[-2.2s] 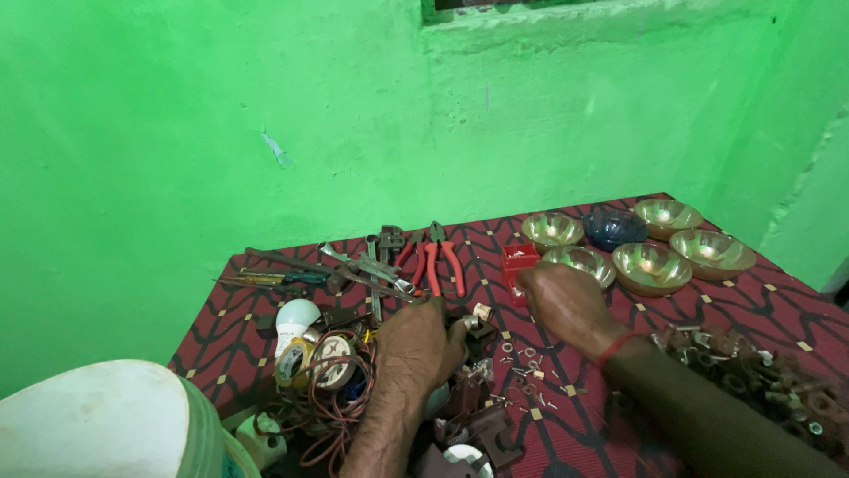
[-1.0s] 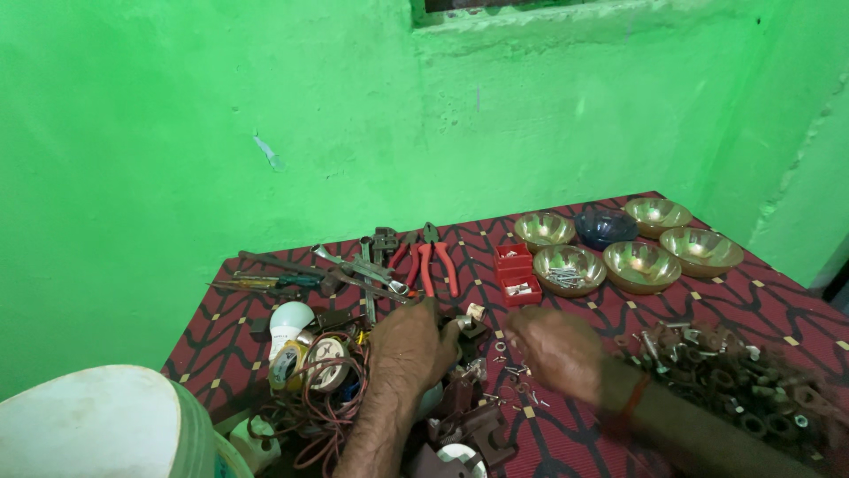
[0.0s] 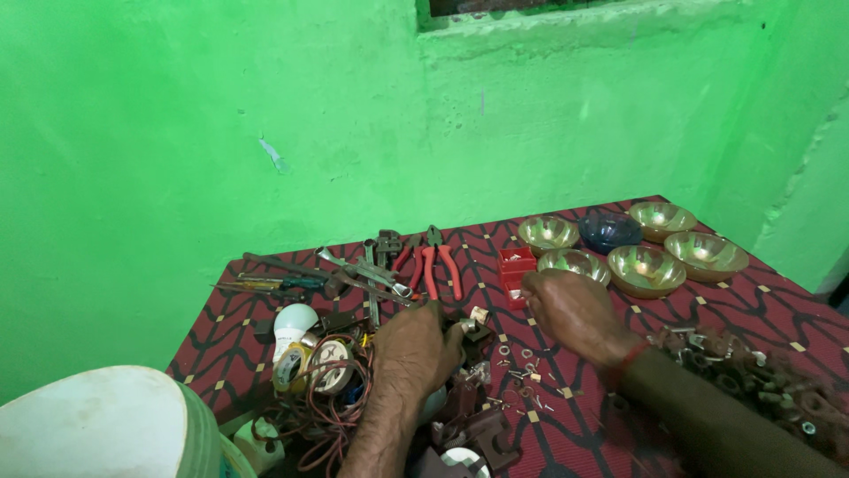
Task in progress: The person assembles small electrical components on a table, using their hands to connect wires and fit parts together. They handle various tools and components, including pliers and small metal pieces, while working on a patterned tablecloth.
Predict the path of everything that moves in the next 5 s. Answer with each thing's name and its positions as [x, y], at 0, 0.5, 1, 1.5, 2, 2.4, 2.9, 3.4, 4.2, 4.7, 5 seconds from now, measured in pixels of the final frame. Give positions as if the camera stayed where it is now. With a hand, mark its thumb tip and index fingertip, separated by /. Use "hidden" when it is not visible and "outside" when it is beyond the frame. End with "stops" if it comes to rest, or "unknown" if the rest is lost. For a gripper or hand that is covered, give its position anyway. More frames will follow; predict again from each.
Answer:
small silver washer: [504, 351] [504, 351] [504, 351] [504, 351] [504, 351] [503, 349] [513, 316] [572, 266] hidden hidden hidden
right hand: [534, 291]/[531, 300] [525, 286]/[522, 288] [532, 284]/[525, 290] [518, 337]/[511, 332] [517, 355]/[506, 349] [511, 352]/[506, 345] [520, 318]/[517, 325] [582, 268]/[580, 259] [559, 287]/[558, 283] [537, 349]/[542, 350] [534, 356]/[537, 350]

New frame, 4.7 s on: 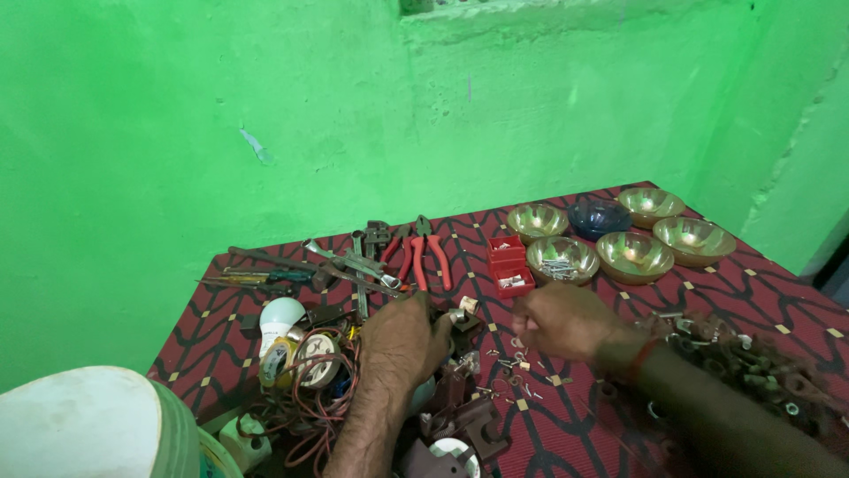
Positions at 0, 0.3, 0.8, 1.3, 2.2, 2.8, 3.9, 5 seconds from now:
small metal washer: [516, 341] [516, 341] [511, 334] [504, 327] [548, 250] hidden hidden hidden
right hand: [525, 337]/[530, 338] [523, 343]/[525, 338] [524, 340]/[522, 344] [509, 335]/[516, 338] [553, 255]/[558, 251] [544, 315]/[539, 318] [537, 329]/[541, 327] [514, 271]/[515, 274]

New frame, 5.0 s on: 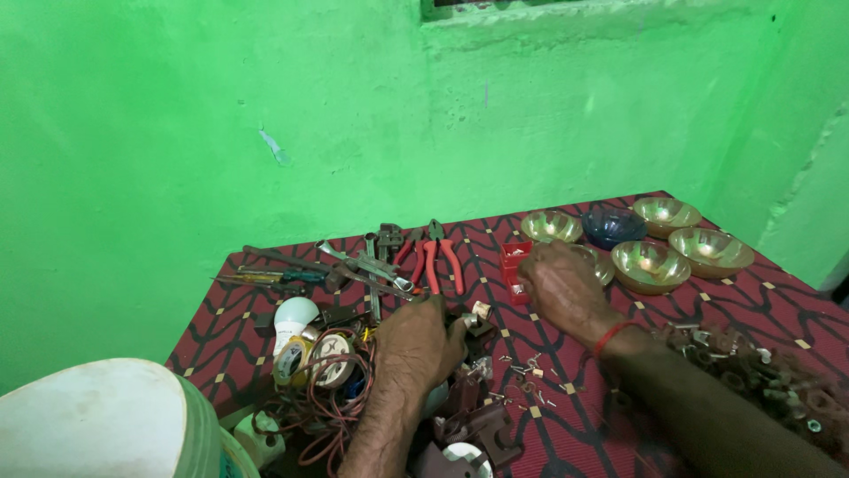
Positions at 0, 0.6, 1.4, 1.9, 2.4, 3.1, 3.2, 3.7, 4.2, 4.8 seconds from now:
right hand: [528, 277]/[528, 280] [521, 291]/[517, 293] [523, 331]/[518, 339] [524, 311]/[531, 326] [534, 280]/[537, 291] [537, 276]/[539, 288] [540, 277]/[537, 287] [527, 296]/[529, 305] [510, 351]/[505, 350] [509, 356]/[510, 354]

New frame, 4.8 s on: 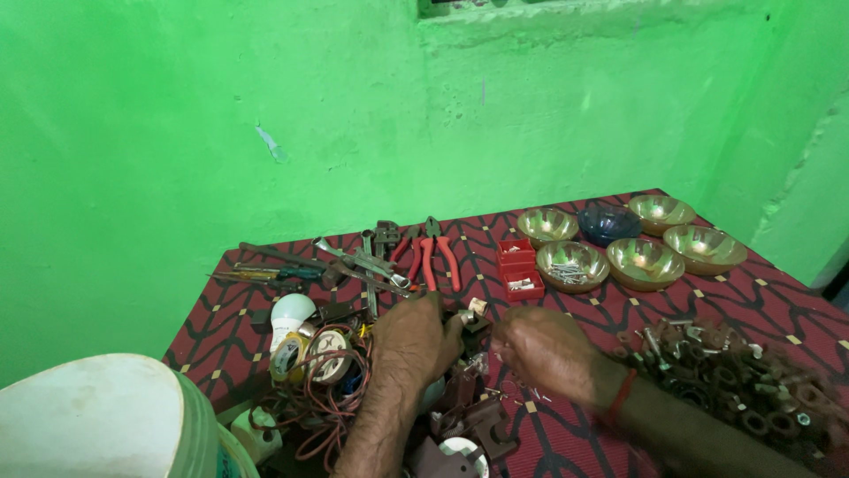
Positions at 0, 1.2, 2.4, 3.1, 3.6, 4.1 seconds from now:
tiny silver screw: [499, 348] [521, 289] [517, 272] hidden hidden hidden
right hand: [506, 352]/[507, 350] [531, 290]/[533, 304] [534, 271]/[529, 282] [515, 354]/[505, 348] [514, 349]/[504, 345] [528, 292]/[528, 301]

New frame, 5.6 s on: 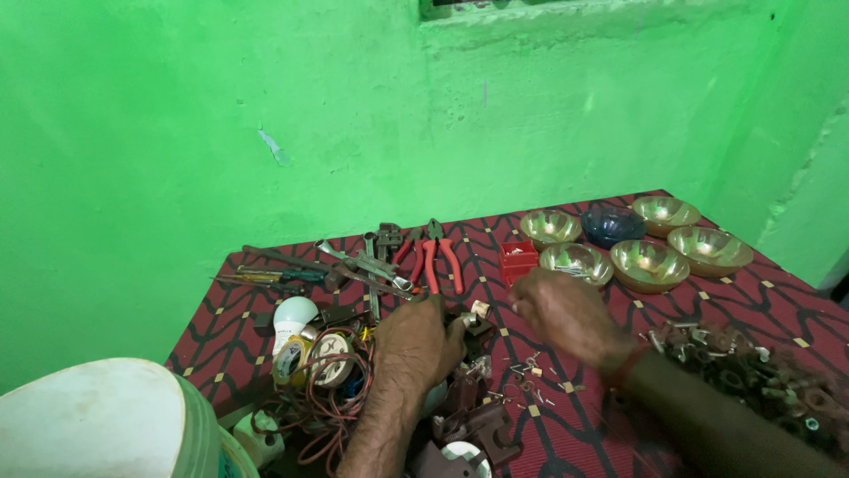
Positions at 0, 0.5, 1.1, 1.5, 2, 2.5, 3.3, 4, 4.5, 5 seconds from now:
rusty washer: [525, 386] [525, 386] [525, 386] [525, 386] [525, 386] [525, 386] [525, 386] [517, 382] [517, 368] [518, 364]
right hand: [518, 302]/[519, 306] [509, 359]/[510, 361] [505, 351]/[509, 353] [514, 343]/[510, 341] [533, 294]/[526, 301] [539, 277]/[530, 279] [529, 314]/[525, 317] [522, 383]/[513, 377] [526, 369]/[514, 371] [524, 370]/[523, 371]

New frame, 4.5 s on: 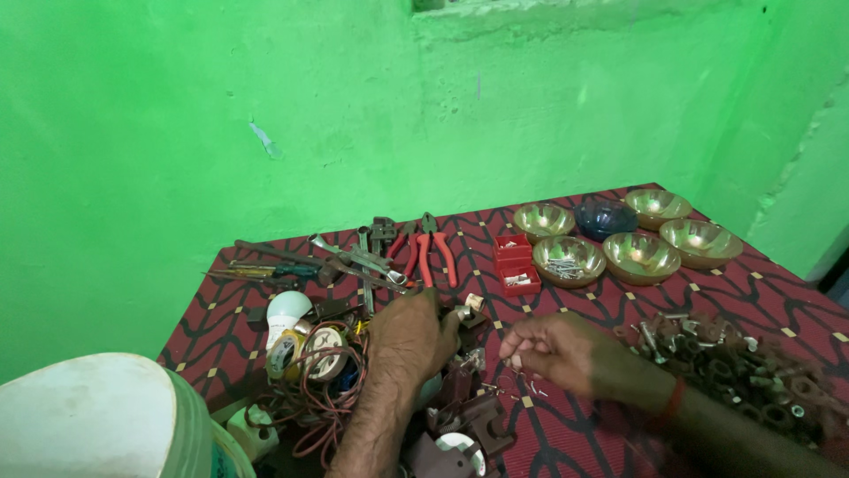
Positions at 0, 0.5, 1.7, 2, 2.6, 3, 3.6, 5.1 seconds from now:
rusty washer: [511, 358] [512, 355] [539, 300] [561, 255] hidden hidden hidden hidden
right hand: [520, 360]/[507, 362] [517, 361]/[516, 361] [543, 302]/[537, 298] [572, 257]/[566, 253] [551, 292]/[548, 292] [537, 351]/[528, 341] [533, 347]/[533, 340] [528, 269]/[522, 275]

